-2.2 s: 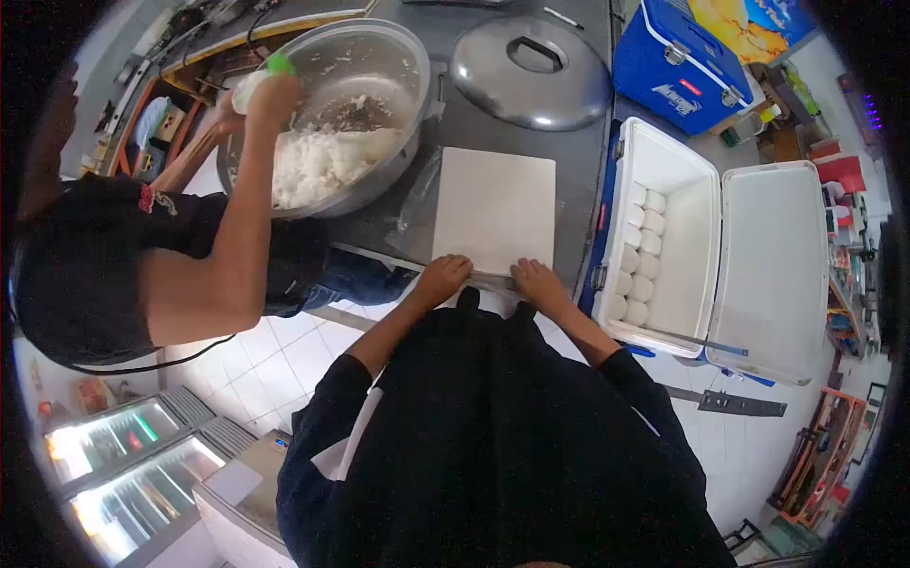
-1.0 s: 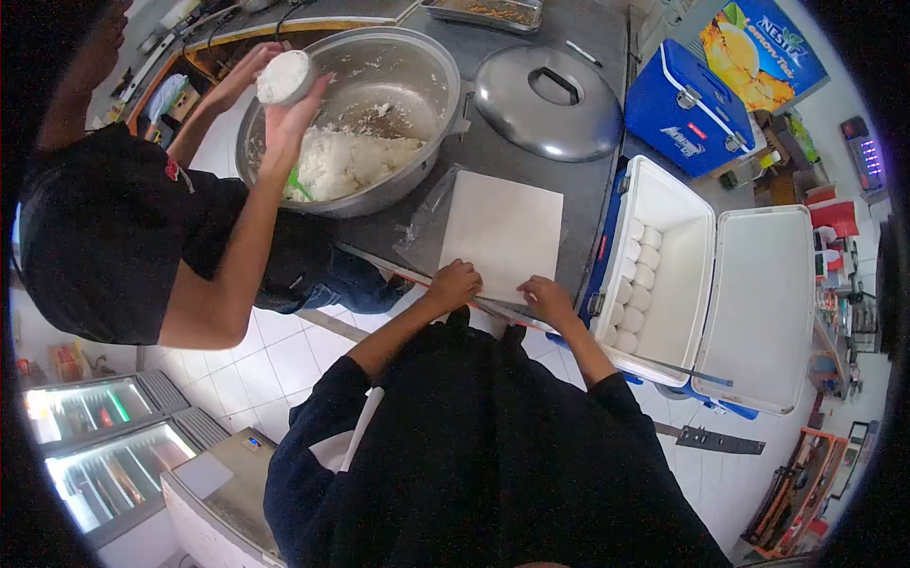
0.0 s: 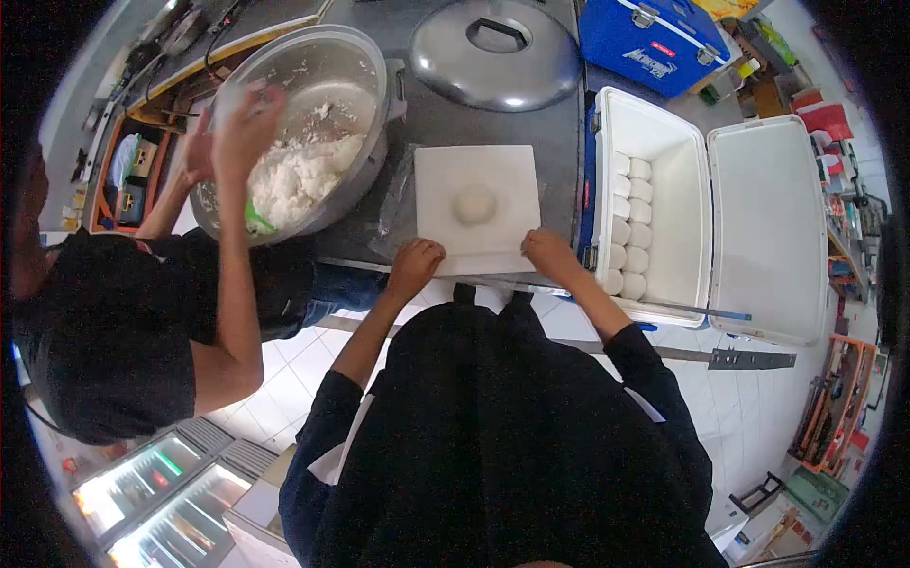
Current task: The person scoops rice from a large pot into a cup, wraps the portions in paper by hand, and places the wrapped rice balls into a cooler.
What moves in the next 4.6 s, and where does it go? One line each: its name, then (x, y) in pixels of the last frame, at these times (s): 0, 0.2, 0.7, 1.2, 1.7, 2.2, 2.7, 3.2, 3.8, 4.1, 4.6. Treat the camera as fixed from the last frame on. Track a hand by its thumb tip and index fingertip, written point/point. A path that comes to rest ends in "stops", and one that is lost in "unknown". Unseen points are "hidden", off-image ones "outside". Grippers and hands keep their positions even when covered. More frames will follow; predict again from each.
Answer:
white paper wrapper for rice ball: (476, 207) (477, 198) (481, 194) (480, 187) (482, 190) (483, 194) (477, 189) (478, 197) (479, 209) stops
left hand: (441, 258)/(439, 254) (423, 212)/(425, 211) (477, 227)/(483, 199) (479, 217)/(482, 186) (479, 219)/(479, 184) (480, 219)/(480, 185) (460, 167)/(465, 156) (468, 200)/(471, 194) (462, 235)/(463, 218) (447, 230)/(452, 211) (457, 211)/(452, 201)
right hand: (527, 254)/(526, 246) (531, 212)/(530, 208) (526, 200)/(529, 198) (527, 159)/(537, 153) (533, 189)/(541, 198) (528, 187)/(537, 185) (522, 154)/(519, 136) (501, 194)/(492, 187) (508, 229)/(499, 208) (507, 214)/(502, 200) (497, 203)/(498, 193)

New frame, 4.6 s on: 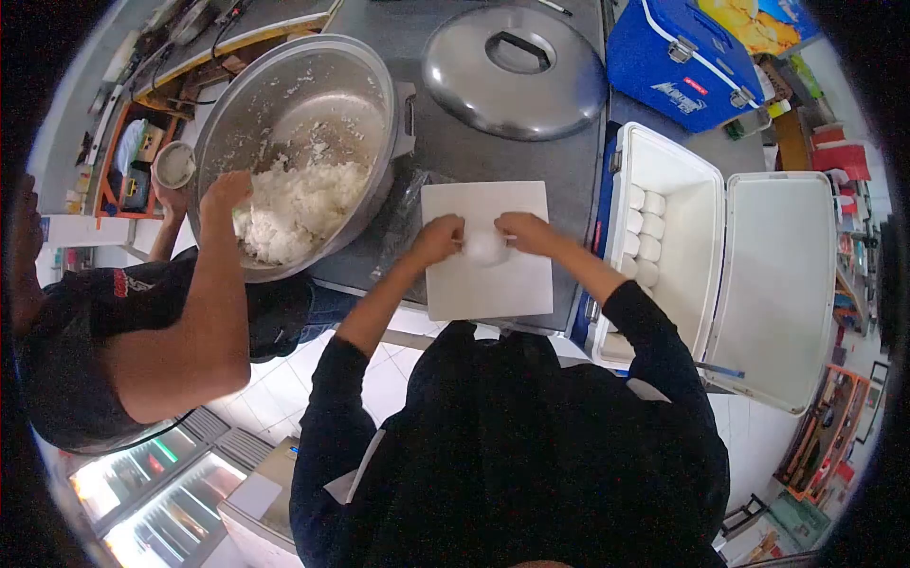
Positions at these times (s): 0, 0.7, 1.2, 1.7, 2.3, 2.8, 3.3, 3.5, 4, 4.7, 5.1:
white paper wrapper for rice ball: (485, 246) (481, 261) (488, 231) (571, 216) (644, 219) (672, 229) (607, 235) (612, 238) (628, 217) (634, 257) (634, 257)
left hand: (462, 247)/(458, 237) (460, 269)/(457, 259) (479, 240)/(473, 225) (548, 239)/(552, 221) (652, 221)/(661, 209) (647, 223)/(622, 201) (471, 315)/(460, 306) (487, 336)/(480, 321) (489, 321)/(486, 292) (469, 313)/(475, 293) (463, 313)/(466, 306)
right hand: (504, 243)/(505, 233) (494, 286)/(496, 260) (488, 249)/(511, 212) (583, 240)/(599, 210) (659, 262)/(682, 230) (691, 229)/(680, 225) (613, 230)/(611, 228) (607, 232)/(611, 233) (620, 218)/(631, 221) (511, 321)/(504, 300) (521, 316)/(516, 307)

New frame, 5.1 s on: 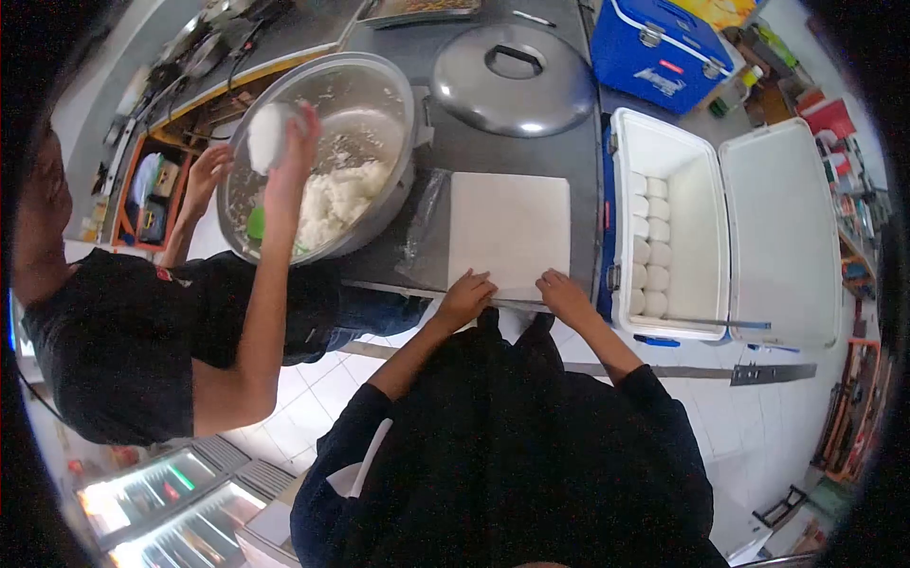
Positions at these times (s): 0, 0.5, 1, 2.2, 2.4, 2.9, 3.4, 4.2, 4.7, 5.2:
left hand: (490, 296)/(492, 289) (492, 285)/(491, 283) (471, 260)/(469, 249) (515, 263)/(523, 238) (521, 261)/(531, 230) (519, 228)/(513, 190) (518, 206)/(522, 201) (501, 259)/(507, 238) (493, 234)/(495, 215) (506, 252)/(519, 228)
right hand: (546, 294)/(541, 286) (542, 287)/(545, 285) (557, 260)/(560, 255) (560, 227)/(566, 223) (562, 251)/(568, 246) (554, 188)/(570, 158) (524, 248)/(519, 230) (538, 263)/(535, 240) (550, 236)/(543, 226) (563, 249)/(557, 239)

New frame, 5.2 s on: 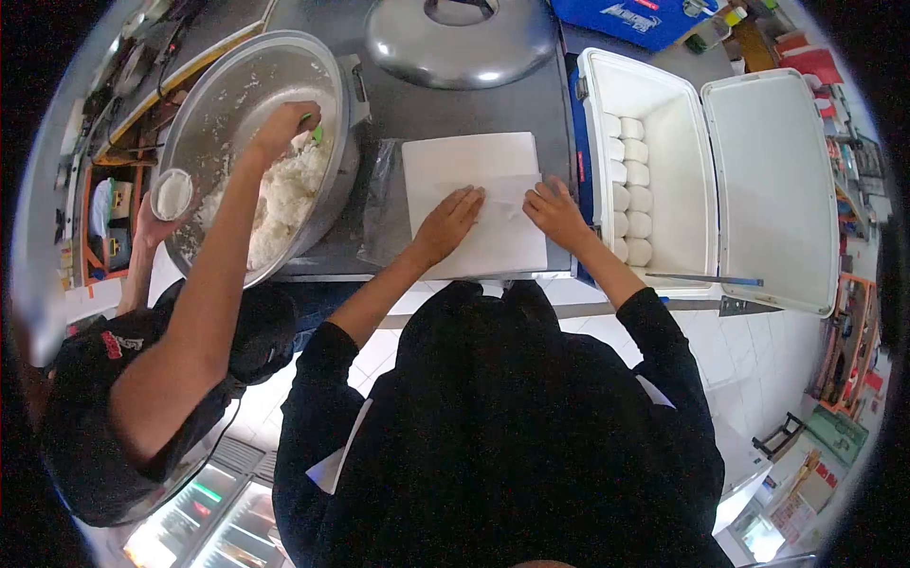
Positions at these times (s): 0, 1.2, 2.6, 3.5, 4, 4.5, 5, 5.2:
white paper wrapper for rice ball: (491, 203) (483, 195) (639, 174) (815, 236) (780, 205) (654, 192) (613, 196) (613, 191)
left hand: (471, 223)/(482, 196) (460, 206)/(453, 193) (552, 188)/(554, 178) (700, 183)/(691, 160) (701, 179)/(684, 164) (645, 205)/(607, 175) (541, 275)/(531, 260) (553, 266)/(542, 253)
right hand: (535, 213)/(526, 202) (507, 197)/(505, 186) (574, 187)/(607, 154) (740, 204)/(756, 201) (717, 200)/(718, 170) (632, 181)/(625, 189) (595, 189)/(595, 185) (594, 185)/(596, 179)

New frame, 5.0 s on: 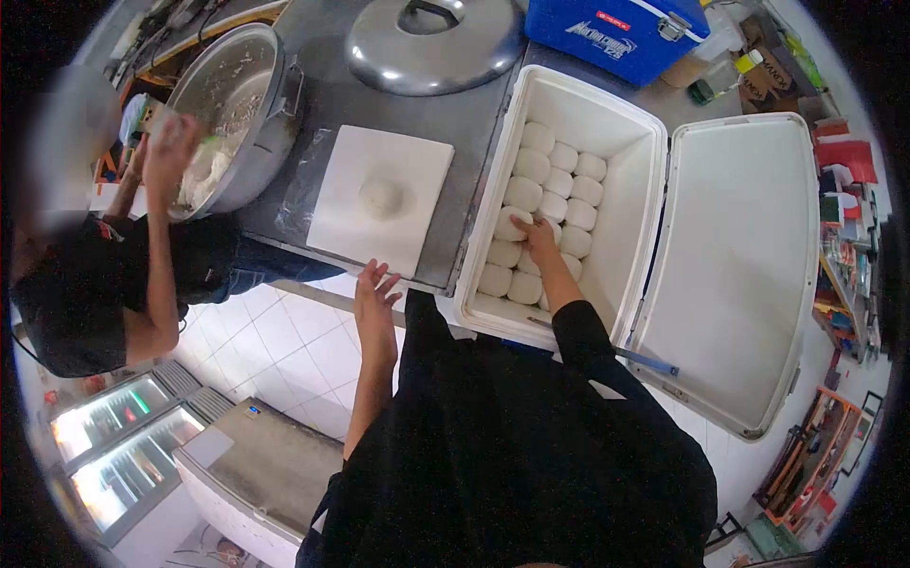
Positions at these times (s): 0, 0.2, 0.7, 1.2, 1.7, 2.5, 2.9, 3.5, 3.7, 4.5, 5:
white paper wrapper for rice ball: (513, 224) (515, 219) (516, 222) hidden hidden hidden hidden (540, 233) stops
left hand: (360, 274)/(375, 261) (375, 269)/(388, 258) (387, 267)/(374, 251) (348, 262)/(354, 246) (347, 257)/(349, 246) (336, 251)/(344, 240) (323, 248)/(330, 240) (339, 184)/(342, 179) (357, 230)/(362, 206) (368, 207)/(370, 170) (366, 174)/(374, 171)
right hand: (514, 217)/(525, 215) (515, 212)/(529, 209) (516, 207)/(513, 216) (465, 157)/(476, 142) (378, 270)/(373, 252) (386, 265)/(384, 254) (404, 269)/(400, 260) (419, 209)/(424, 213) (419, 207)/(424, 211) (419, 158)/(442, 121) (366, 228)/(356, 209)

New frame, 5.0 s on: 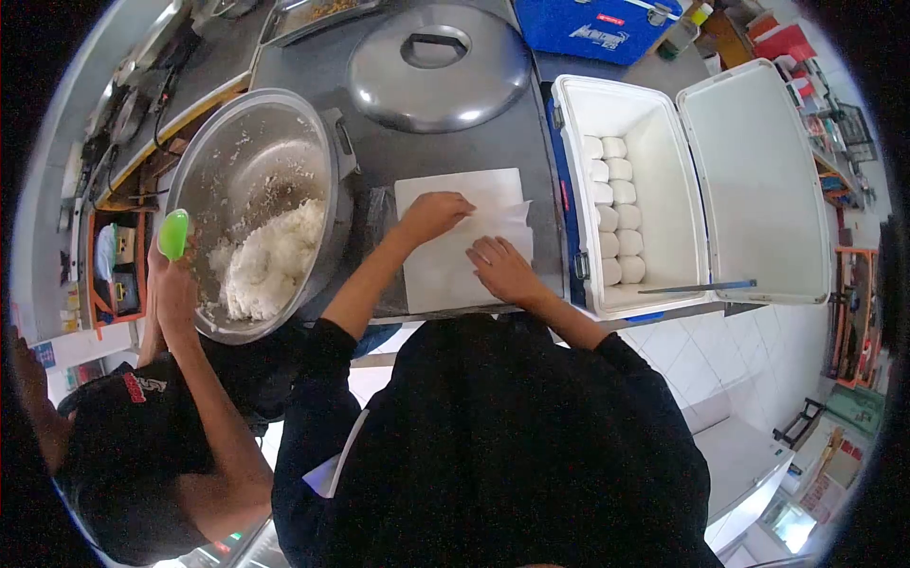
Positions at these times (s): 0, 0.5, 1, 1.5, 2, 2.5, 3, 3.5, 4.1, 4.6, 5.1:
white paper wrapper for rice ball: (471, 227) (477, 244) (473, 242) (474, 231) (475, 249) (479, 244) (639, 230) (748, 250) (705, 221) (586, 248) (607, 275)
left hand: (464, 217)/(468, 212) (458, 252)/(471, 235) (448, 271)/(453, 252) (445, 238)/(445, 223) (454, 274)/(454, 254) (470, 262)/(467, 252) (609, 240)/(612, 231) (744, 229)/(740, 216) (709, 220)/(697, 207) (487, 297)/(472, 278) (441, 339)/(443, 327)
right hand: (485, 269)/(470, 254) (538, 240)/(528, 227) (500, 265)/(495, 245) (497, 232)/(501, 221) (503, 264)/(496, 255) (474, 263)/(493, 223) (609, 227)/(655, 201) (753, 254)/(765, 241) (705, 229)/(703, 204) (585, 248)/(584, 241) (588, 246)/(585, 233)

